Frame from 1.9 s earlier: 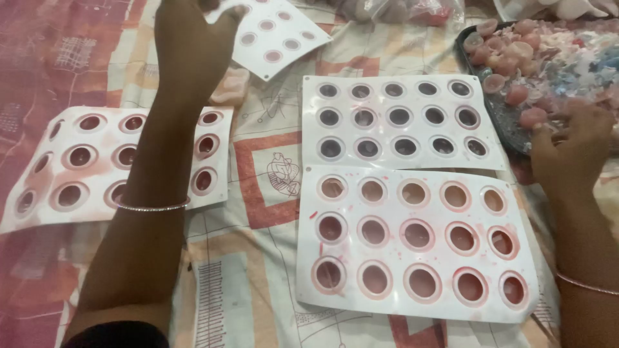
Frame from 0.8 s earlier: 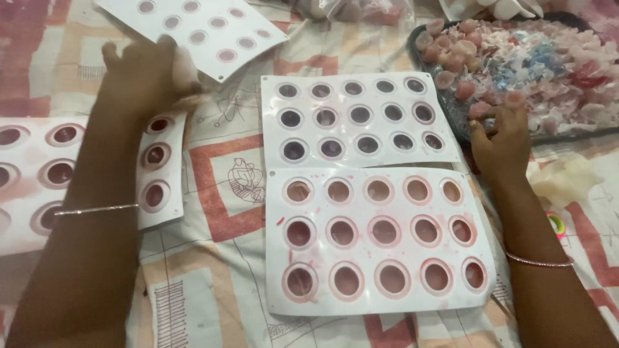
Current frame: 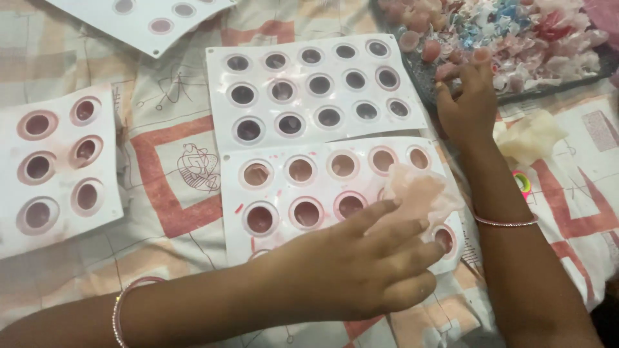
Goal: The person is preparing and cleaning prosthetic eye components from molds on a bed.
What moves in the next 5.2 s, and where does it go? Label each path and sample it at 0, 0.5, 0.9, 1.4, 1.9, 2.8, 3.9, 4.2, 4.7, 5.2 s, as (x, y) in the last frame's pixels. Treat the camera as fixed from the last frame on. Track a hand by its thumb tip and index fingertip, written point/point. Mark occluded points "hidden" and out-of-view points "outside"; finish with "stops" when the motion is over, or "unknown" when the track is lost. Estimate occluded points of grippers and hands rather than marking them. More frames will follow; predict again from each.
translucent silicone figurine mold: (416, 201) (415, 238) (412, 236) (410, 245) (392, 223) (378, 240) (316, 175) (303, 172) stops
pink wax figurine: (416, 201) (418, 226) (414, 227) (410, 234) (389, 214) (377, 234) (323, 170) (311, 169) stops
left hand: (395, 286)/(419, 270) (353, 337)/(401, 292) (361, 310)/(394, 296) (358, 321)/(357, 245) (337, 268)/(350, 225) (330, 287)/(345, 219) (287, 159)/(296, 176) (270, 151)/(284, 176) (266, 146)/(287, 174) (275, 151)/(283, 139)
right hand: (439, 85)/(445, 76) (450, 188)/(444, 164) (444, 270)/(424, 264) (424, 290)/(427, 263) (402, 281)/(402, 248) (394, 287)/(388, 257) (354, 130)/(328, 122) (350, 136)/(324, 126) (343, 182)/(325, 131) (348, 167)/(322, 141)

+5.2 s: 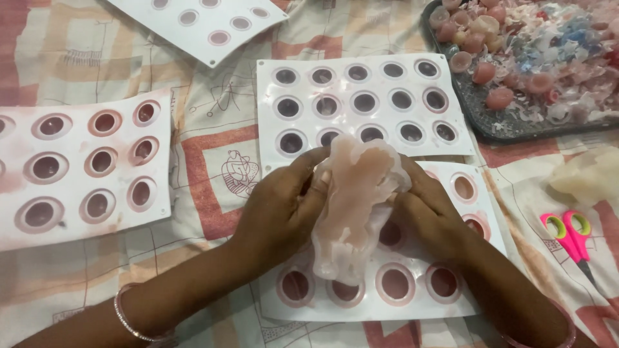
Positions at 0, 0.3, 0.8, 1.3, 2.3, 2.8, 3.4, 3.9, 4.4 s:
translucent silicone figurine mold: (355, 207) (346, 210) (344, 216) (345, 218) (361, 227) (363, 234) (362, 234) (354, 240) (343, 237)
pink wax figurine: (355, 197) (347, 200) (345, 207) (347, 212) (362, 222) (363, 232) (361, 234) (353, 236) (321, 236)
left hand: (325, 176)/(332, 163) (321, 177)/(322, 113) (324, 173)/(330, 139) (319, 162)/(329, 151) (330, 177)/(331, 163) (336, 187)/(346, 171) (329, 177)/(345, 178) (320, 164)/(333, 165) (321, 162)/(339, 166)
right hand: (393, 197)/(368, 167) (393, 197)/(370, 162) (391, 206)/(364, 169) (392, 202)/(369, 159) (396, 189)/(372, 170) (407, 197)/(391, 173) (398, 197)/(383, 187) (390, 193)/(374, 184) (392, 199)/(367, 182)

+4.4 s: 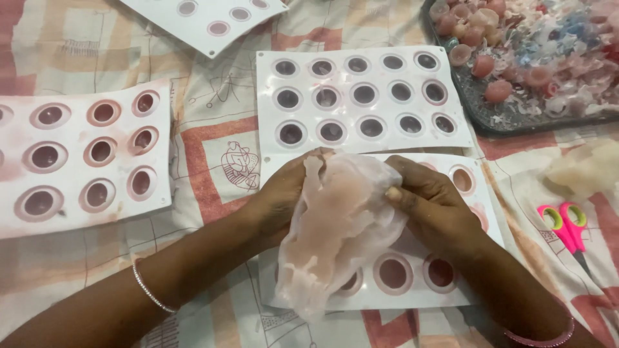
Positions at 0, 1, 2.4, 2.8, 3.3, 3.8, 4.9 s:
translucent silicone figurine mold: (348, 224) (375, 231) (382, 218) stops
pink wax figurine: (327, 224) (333, 233) (385, 207) stops
left hand: (326, 157)/(344, 160) (341, 175)/(361, 178) (367, 66)/(353, 88) (369, 31)/outside (330, 37)/(333, 23) (305, 53)/(307, 23) (335, 89)/(327, 70)
right hand: (396, 192)/(371, 177) (405, 195)/(365, 185) (432, 158)/(445, 131) (292, 288)/(256, 250) outside (271, 191)/(269, 134) outside

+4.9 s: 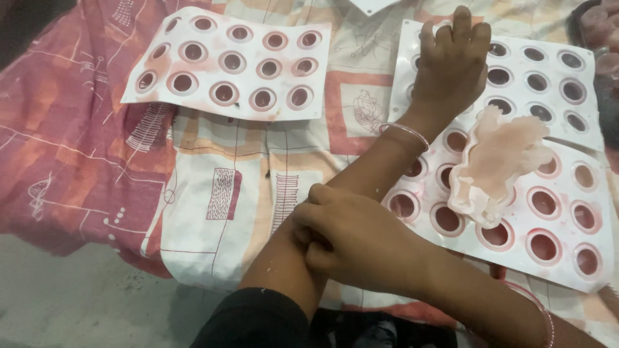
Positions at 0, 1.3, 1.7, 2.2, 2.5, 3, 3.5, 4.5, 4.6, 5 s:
left hand: (474, 53)/(475, 30) (480, 62)/(475, 35) (504, 11)/(505, 17) (514, 3)/(532, 19) outside outside outside outside outside outside
right hand: (316, 248)/(307, 236) outside (396, 168)/(401, 135) (332, 233)/(336, 215) (458, 128)/(475, 89) (494, 97)/(525, 76) (513, 106)/(533, 77) (617, 89)/(615, 66) (594, 94)/(598, 100) outside

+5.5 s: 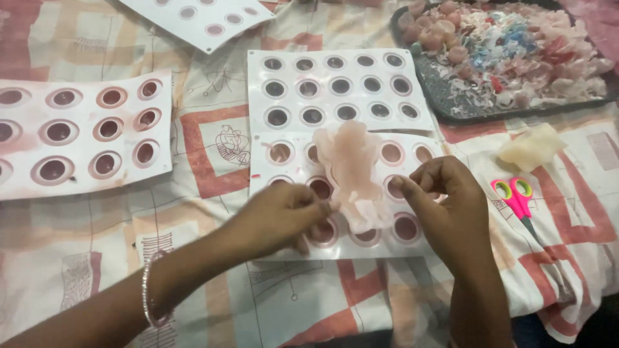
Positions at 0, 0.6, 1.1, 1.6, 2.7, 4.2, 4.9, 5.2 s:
translucent silicone figurine mold: (353, 174) (341, 162) (329, 161) (325, 162) (321, 150) (331, 158) (344, 167) (345, 168)
pink wax figurine: (354, 165) (346, 162) (347, 164) (348, 164) (354, 153) (365, 161) (408, 152) (420, 158)
left hand: (333, 202)/(316, 220) (339, 207)/(335, 221) (351, 221)/(350, 228) (341, 229)/(346, 227) (354, 219)/(359, 232) (333, 196)/(335, 184) (338, 191)/(333, 186) (341, 190)/(335, 188)
right hand: (400, 182)/(419, 188) (393, 211)/(396, 192) (385, 206)/(376, 188) (369, 208)/(378, 185) (343, 173)/(380, 133) (352, 179)/(400, 137) (421, 159)/(427, 140) (440, 160)/(423, 149)

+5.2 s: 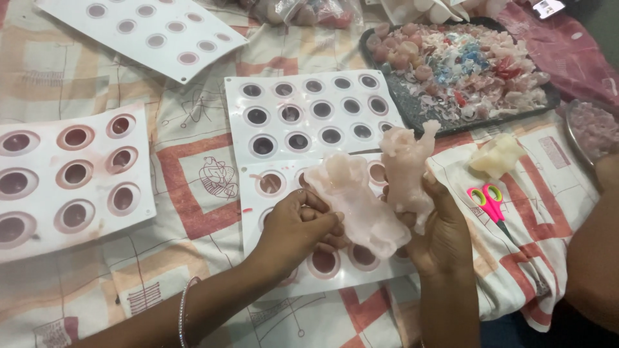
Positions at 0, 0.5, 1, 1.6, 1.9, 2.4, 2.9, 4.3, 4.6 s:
translucent silicone figurine mold: (356, 205) (355, 203) (355, 203) (351, 207) (352, 211) (354, 217) (356, 215) (97, 28) (28, 25)
pink wax figurine: (407, 176) (409, 177) (419, 173) (509, 179) (549, 163) (521, 158) (521, 163) hidden hidden
left hand: (337, 215)/(328, 212) (336, 213)/(328, 212) (337, 214)/(328, 212) (332, 211)/(316, 213) (337, 228)/(329, 225) (341, 241)/(338, 243) (332, 219)/(325, 229) (98, 53)/(115, 53) (10, 33)/(23, 32)
right hand: (429, 179)/(408, 166) (434, 184)/(404, 168) (452, 178)/(417, 163) (520, 193)/(512, 180) (558, 164)/(541, 155) (533, 155)/(521, 154) (527, 183)/(534, 175) (411, 248)/(388, 242) (402, 233)/(420, 212)

